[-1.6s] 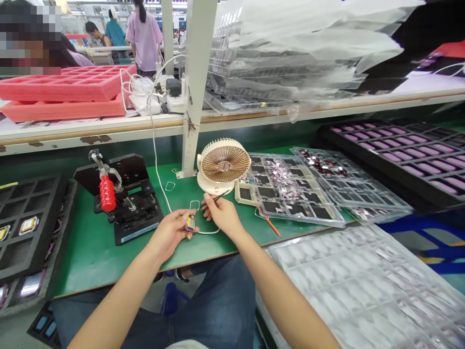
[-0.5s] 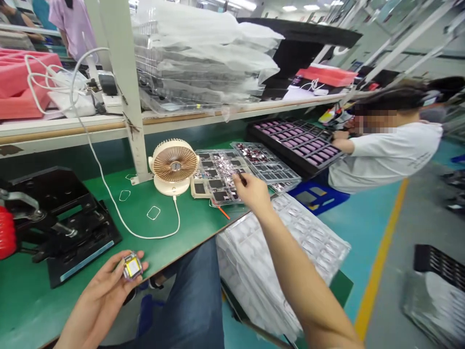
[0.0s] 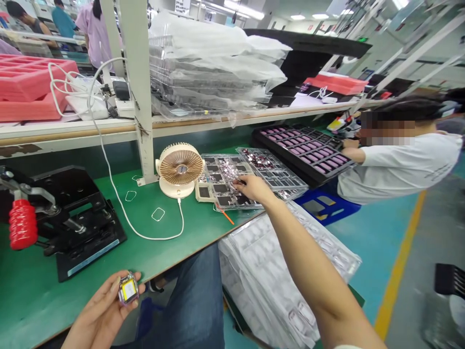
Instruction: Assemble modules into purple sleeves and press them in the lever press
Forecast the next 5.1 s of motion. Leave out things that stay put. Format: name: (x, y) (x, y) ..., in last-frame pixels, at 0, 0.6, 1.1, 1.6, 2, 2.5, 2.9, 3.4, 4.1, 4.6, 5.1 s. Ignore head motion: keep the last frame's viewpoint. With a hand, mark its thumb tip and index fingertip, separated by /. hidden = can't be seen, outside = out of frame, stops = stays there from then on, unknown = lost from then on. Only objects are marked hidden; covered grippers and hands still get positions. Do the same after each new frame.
watch module with yellow battery: (129, 289) (126, 287) (126, 270) (90, 282) (98, 285) (113, 297) (152, 295) (186, 319) (147, 288) (114, 297) (113, 300)
purple back cover: hidden hidden hidden hidden hidden hidden hidden (305, 314) (154, 276) (124, 292) (118, 297)
black tweezers: (240, 181) (242, 179) (232, 191) (136, 273) (138, 279) (137, 300) (294, 267) (317, 317) (177, 302) (154, 301) (151, 308)
small silver button piece: hidden (236, 182) (221, 193) (104, 293) hidden hidden hidden hidden hidden hidden hidden
left hand: (126, 282)/(128, 272) (124, 279)/(125, 267) (114, 270)/(119, 256) (88, 295)/(80, 282) (92, 301)/(82, 291) (112, 305)/(103, 289) (149, 291)/(148, 278) (186, 312)/(181, 297) (146, 296)/(141, 271) (118, 310)/(115, 282) (115, 317)/(113, 284)
right hand: (235, 185)/(236, 185) (236, 182)/(241, 184) (214, 196)/(215, 195) (104, 292)/(113, 298) (104, 294)/(116, 296) (113, 317)/(136, 311) (280, 264)/(283, 274) (305, 316)/(311, 312) (160, 282)/(155, 280) (133, 300)/(123, 290) (127, 309)/(118, 294)

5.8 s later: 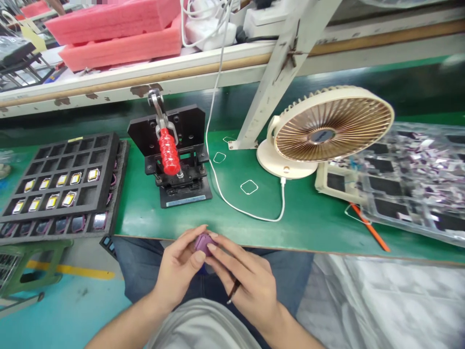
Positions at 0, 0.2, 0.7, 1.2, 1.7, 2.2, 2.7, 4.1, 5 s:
watch module with yellow battery: (203, 244) (201, 244) (203, 255) (207, 256) (206, 257) (181, 221) (179, 202) hidden hidden
purple back cover: (205, 243) (202, 242) (203, 253) (207, 254) (206, 255) (181, 219) (179, 201) hidden hidden
closed purple watch body: hidden hidden hidden hidden hidden hidden hidden (100, 190) (98, 161)
black tweezers: (234, 290) (233, 280) (229, 275) (228, 284) (233, 254) (217, 221) (183, 147) hidden outside
red-handled press lever: (169, 152) (169, 152) (169, 152) (169, 152) (169, 152) (169, 152) (171, 112) (187, 46) (171, 44)
left hand: (204, 251)/(202, 228) (196, 244)/(197, 226) (197, 255)/(195, 233) (200, 249)/(206, 243) (200, 249)/(208, 243) (180, 221)/(188, 216) (176, 204)/(182, 198) (174, 190)/(177, 185) (177, 199)/(186, 184)
right hand: (212, 257)/(206, 245) (211, 255)/(212, 241) (206, 259)/(208, 254) (208, 264)/(206, 264) (212, 244)/(208, 265) (207, 211)/(208, 230) (141, 118)/(127, 86) (99, 196)/(96, 188) outside

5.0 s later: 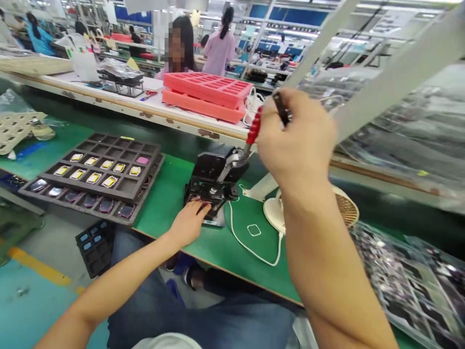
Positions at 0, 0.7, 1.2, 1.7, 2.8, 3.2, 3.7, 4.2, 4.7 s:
watch module with yellow battery: (135, 171) (135, 171) (137, 169) (156, 191) (203, 246) (203, 249) (203, 253) (205, 250) (210, 240)
black tweezers: (281, 109) hidden hidden hidden (237, 272) (238, 275) (239, 281) (241, 289) (247, 271)
red-handled press lever: (256, 126) (238, 182) stops
left hand: (199, 217)/(212, 208) (112, 183)/(117, 178) (142, 169)/(137, 166) (161, 188)/(159, 178) (214, 247)/(212, 240) (213, 251)/(214, 244) (213, 254)/(213, 245) (216, 252)/(215, 243) (216, 241)/(216, 234)
right hand: (269, 101)/(268, 100) (236, 199)/(237, 185) unknown

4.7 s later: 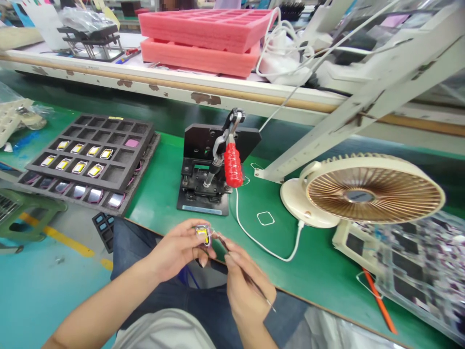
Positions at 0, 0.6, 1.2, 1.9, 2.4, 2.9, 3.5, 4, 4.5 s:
watch module with yellow battery: (203, 235) (215, 224) (215, 240) (235, 263) (246, 256) (223, 250) (228, 259) (278, 339) outside
black tweezers: (247, 274) (235, 245) (281, 221) outside (357, 316) (232, 296) (243, 285) outside outside
small silver button piece: hidden hidden hidden outside (304, 283) (225, 260) hidden hidden hidden
left hand: (208, 236)/(211, 227) (223, 228)/(217, 215) (215, 234)/(217, 226) (232, 256)/(227, 241) (238, 246)/(238, 234) (223, 249)/(219, 234) (226, 263)/(225, 244) (261, 314)/(255, 295) outside/(278, 336)
right hand: (226, 257)/(228, 255) (226, 238)/(221, 235) (280, 220)/(275, 224) outside (323, 288)/(302, 284) (229, 273)/(224, 265) (231, 273)/(235, 257) outside outside

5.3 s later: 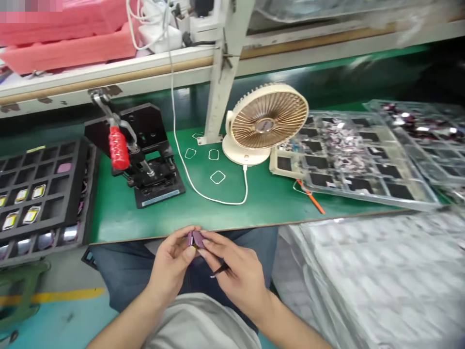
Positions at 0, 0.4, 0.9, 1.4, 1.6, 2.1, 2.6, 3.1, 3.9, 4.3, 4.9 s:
watch module with yellow battery: hidden hidden hidden hidden hidden hidden hidden (142, 186) (182, 209) (62, 193) (63, 188)
purple back cover: hidden hidden hidden hidden hidden hidden hidden (141, 185) (182, 208) (61, 192) (63, 188)
watch module with yellow battery: (191, 240) (187, 247) (187, 247) (186, 244) (185, 247) (175, 254) (158, 204) (117, 222) hidden hidden hidden
purple back cover: (198, 239) (196, 248) (192, 246) (187, 243) (185, 246) (175, 252) (158, 203) (116, 220) hidden hidden hidden
black tweezers: (221, 269) (228, 277) (220, 285) (207, 266) (197, 265) (199, 252) (121, 187) (158, 210) (196, 223) (161, 215) (13, 182)
red-handled press lever: (118, 148) (118, 148) (118, 148) (118, 148) (118, 148) (118, 148) (112, 142) (77, 40) stops
left hand: (195, 250)/(192, 229) (191, 257)/(190, 234) (190, 260)/(189, 234) (181, 241)/(183, 229) (179, 244)/(180, 235) (170, 257)/(174, 244) (158, 204)/(162, 200) (117, 222)/(124, 215) (154, 190)/(161, 179) (159, 192)/(157, 182) (159, 195)/(157, 180)
right hand: (207, 251)/(204, 246) (203, 258)/(198, 252) (207, 261)/(194, 255) (195, 254)/(192, 239) (188, 258)/(189, 258) (178, 241)/(187, 259) (102, 161)/(87, 149) (150, 196)/(146, 194) (188, 217)/(176, 204) (55, 204)/(54, 194) outside

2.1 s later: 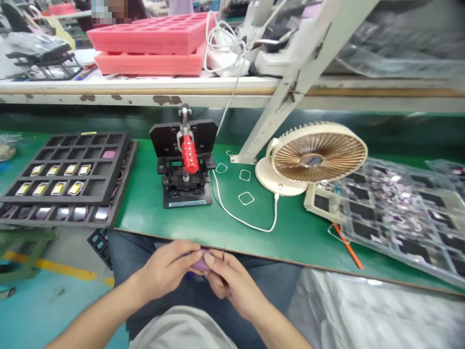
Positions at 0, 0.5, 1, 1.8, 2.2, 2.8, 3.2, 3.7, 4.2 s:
watch module with yellow battery: hidden hidden (179, 189) (211, 221) (103, 176) (101, 171) stops
purple back cover: hidden hidden (178, 188) (211, 220) (102, 175) (101, 170) stops
watch module with yellow battery: (201, 263) (187, 209) (149, 215) hidden hidden hidden (170, 192) hidden hidden
purple back cover: (202, 261) (187, 208) (148, 213) hidden hidden hidden (170, 191) hidden hidden
watch module with yellow battery: (76, 187) (76, 187) (76, 187) (76, 187) (76, 187) (76, 187) (76, 187) (79, 188) (66, 192)
black tweezers: (224, 269) (187, 189) (190, 215) (226, 239) (207, 223) (144, 170) (198, 208) (225, 227) (241, 238)
red-handled press lever: (190, 154) (182, 147) (189, 62) (189, 62) (189, 62) (189, 62) (165, 115) (184, 155) (184, 155)
left hand: (191, 264)/(203, 253) (186, 208)/(191, 206) (149, 215)/(155, 210) (183, 194)/(192, 186) (189, 197)/(188, 188) (187, 200)/(189, 185) (144, 225)/(152, 214) (76, 187)/(78, 186) (82, 187)/(81, 182)
right hand: (205, 251)/(208, 271) (176, 163)/(167, 149) (185, 200)/(180, 197) (216, 230)/(208, 214) (100, 184)/(100, 175) (111, 137)/(118, 138) (167, 95)/(151, 87) unknown

